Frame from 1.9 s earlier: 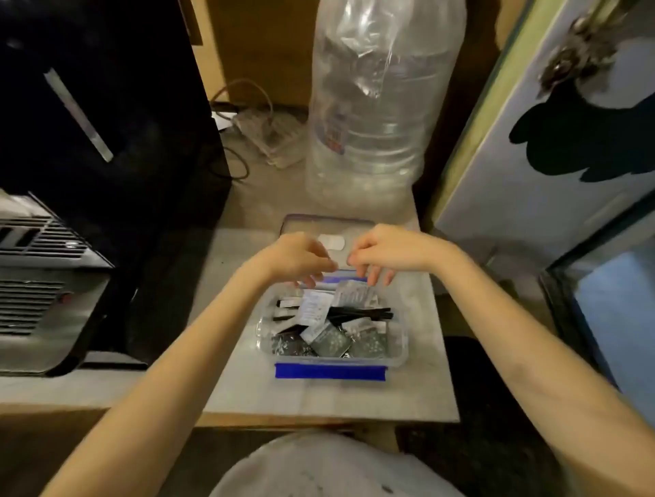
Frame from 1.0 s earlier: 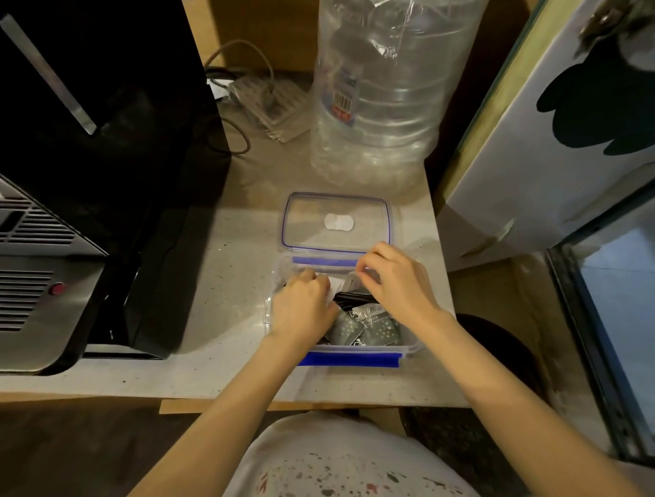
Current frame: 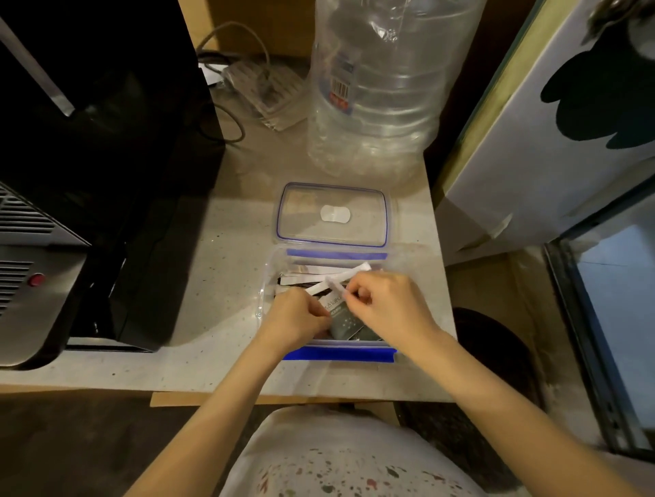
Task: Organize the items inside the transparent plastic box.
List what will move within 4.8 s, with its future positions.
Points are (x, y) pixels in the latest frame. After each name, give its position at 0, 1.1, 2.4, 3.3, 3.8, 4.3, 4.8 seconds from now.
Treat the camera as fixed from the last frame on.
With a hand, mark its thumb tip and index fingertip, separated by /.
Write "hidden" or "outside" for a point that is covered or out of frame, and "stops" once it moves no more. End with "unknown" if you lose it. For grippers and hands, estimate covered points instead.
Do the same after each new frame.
green sachets with white tops: (345, 316) (339, 314) (375, 317) stops
bundle of white paper-wrapped sticks: (325, 276) (325, 276) (325, 276) (336, 269) stops
left hand: (329, 316)/(333, 317) (321, 303)/(316, 287) (362, 305)/(358, 321) (308, 276)/(316, 269) (300, 267)/(317, 265) (320, 271)/(326, 272) (331, 284)/(327, 281)
right hand: (344, 292)/(347, 291) (339, 314)/(336, 296) (386, 303)/(385, 303) (367, 271)/(354, 263) (375, 273)/(363, 272) (359, 290)/(361, 284) (362, 275)/(362, 274)

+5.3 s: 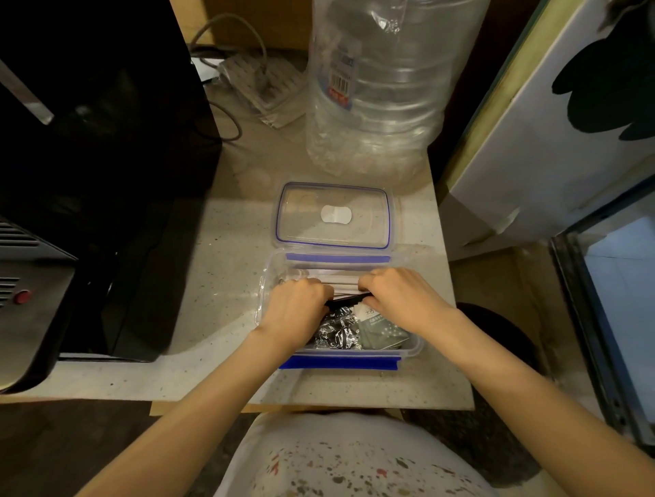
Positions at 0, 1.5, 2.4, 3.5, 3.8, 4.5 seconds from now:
green sachets with white tops: (379, 328) (372, 328) (375, 328) (381, 307) (363, 286) (348, 282)
left hand: (325, 301)/(326, 297) (346, 331)/(359, 311) (357, 317)/(344, 328) (371, 310)/(373, 309) (347, 283)/(355, 273) (330, 275)/(338, 261)
right hand: (362, 293)/(362, 289) (384, 322)/(369, 307) (380, 312)/(367, 305) (378, 304)/(377, 291) (365, 283)/(363, 265) (357, 281)/(352, 263)

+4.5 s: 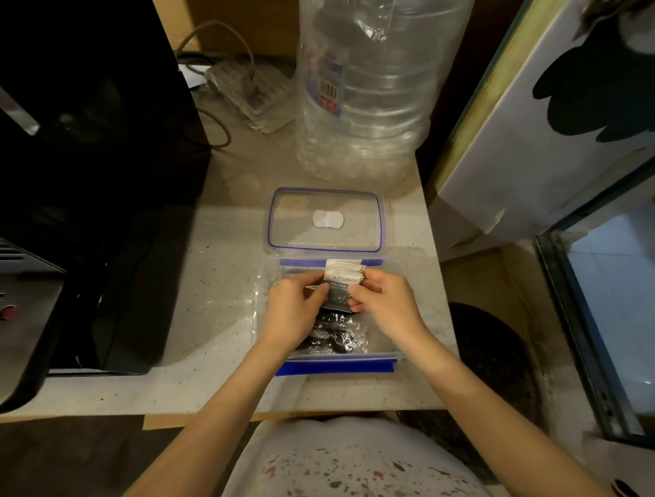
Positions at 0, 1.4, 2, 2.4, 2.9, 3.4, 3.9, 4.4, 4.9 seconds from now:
green sachets with white tops: (342, 286) (381, 326) (376, 330) (382, 331) (383, 328) (375, 333) (367, 336) stops
bundle of black stirrers: (330, 312) (330, 312) (330, 312) (330, 312) (330, 312) (342, 304) (323, 309) stops
left hand: (324, 280)/(331, 265) (364, 310)/(370, 304) (361, 346)/(368, 305) (375, 345)/(367, 300) (367, 349)/(367, 300) (332, 325)/(336, 312) (306, 306)/(310, 301) (312, 325)/(318, 327) (322, 309)/(323, 289)
right hand: (351, 285)/(346, 267) (386, 313)/(387, 310) (383, 328)/(378, 320) (383, 323)/(381, 315) (388, 335)/(386, 316) (372, 335)/(360, 315) (337, 310)/(335, 300) (343, 327)/(339, 318) (372, 296)/(357, 290)

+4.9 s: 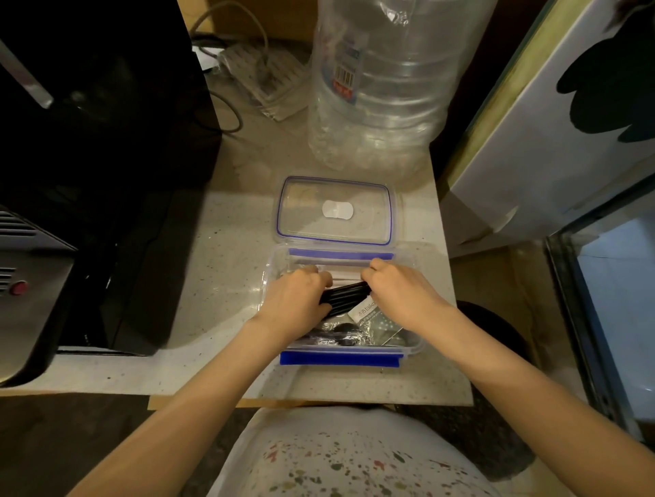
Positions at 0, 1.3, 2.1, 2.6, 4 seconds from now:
bundle of black stirrers: (339, 298) (341, 305) (341, 302) (344, 304) (358, 300)
left hand: (329, 300)/(330, 280) (328, 297)/(335, 295) (328, 295)/(335, 294) (342, 306)/(336, 297) (341, 298)/(348, 294)
right hand: (379, 289)/(365, 282) (374, 320)/(367, 302) (370, 315)/(375, 301) (370, 322)/(372, 303) (381, 341)/(385, 318)

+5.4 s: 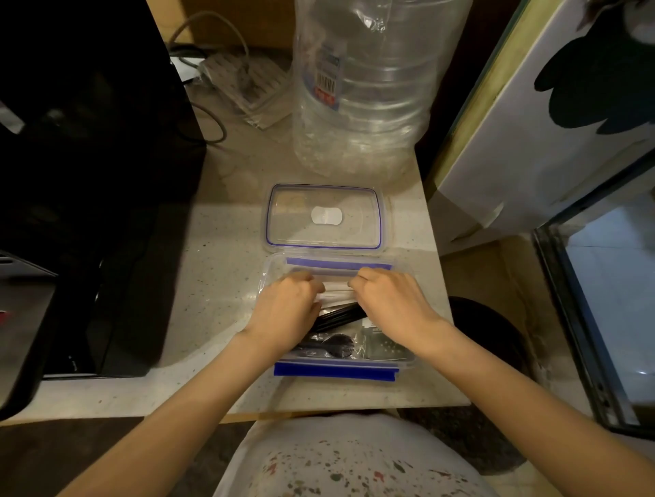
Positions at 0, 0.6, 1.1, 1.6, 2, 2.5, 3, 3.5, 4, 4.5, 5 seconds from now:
bundle of white paper-wrapped sticks: (335, 291) (336, 291) (344, 287) (346, 288) (348, 287) (341, 286) (341, 286) (340, 287) (330, 287) stops
left hand: (318, 297)/(322, 285) (316, 291)/(318, 285) (294, 327)/(305, 307) (314, 287)/(317, 272) (314, 298)/(319, 282) (313, 281)/(310, 282) (312, 286)/(313, 280) (308, 284)/(311, 278) (326, 319)/(323, 312) (326, 314)/(321, 312) (325, 314)/(330, 308)
right hand: (367, 304)/(356, 295) (359, 294)/(352, 288) (372, 294)/(366, 281) (379, 298)/(372, 298) (377, 297)/(367, 283) (378, 297)/(377, 272) (378, 298)/(369, 273) (372, 292)/(365, 268) (344, 316)/(340, 308) (345, 308)/(343, 304) (359, 302)/(345, 287)

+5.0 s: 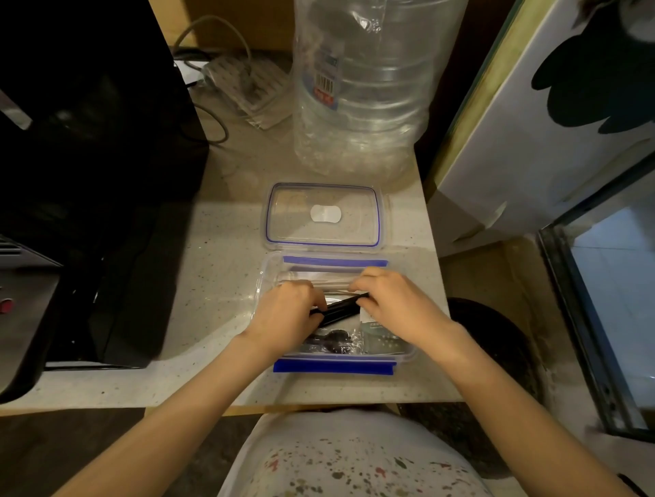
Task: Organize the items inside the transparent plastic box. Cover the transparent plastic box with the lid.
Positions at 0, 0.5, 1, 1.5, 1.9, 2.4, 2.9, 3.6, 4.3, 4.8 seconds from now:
clear plastic lid with blue seal: (324, 214) (324, 214) (324, 214) (324, 214) (324, 214) (340, 188) (340, 266) (338, 300) stops
left hand: (322, 309)/(328, 303) (295, 316)/(299, 318) (316, 315)/(317, 315) (268, 220)/(255, 210) (260, 221)/(264, 224) (251, 203)/(257, 198) (257, 261)/(257, 258) (265, 292)/(248, 274) (266, 298)/(251, 276) (325, 383)/(318, 328)
right hand: (355, 297)/(342, 283) (375, 328)/(377, 316) (373, 312)/(366, 296) (394, 212)/(399, 209) (391, 224)/(385, 230) (417, 213)/(416, 202) (435, 246)/(423, 249) (404, 299)/(417, 278) (405, 294)/(409, 269) (351, 372)/(353, 322)

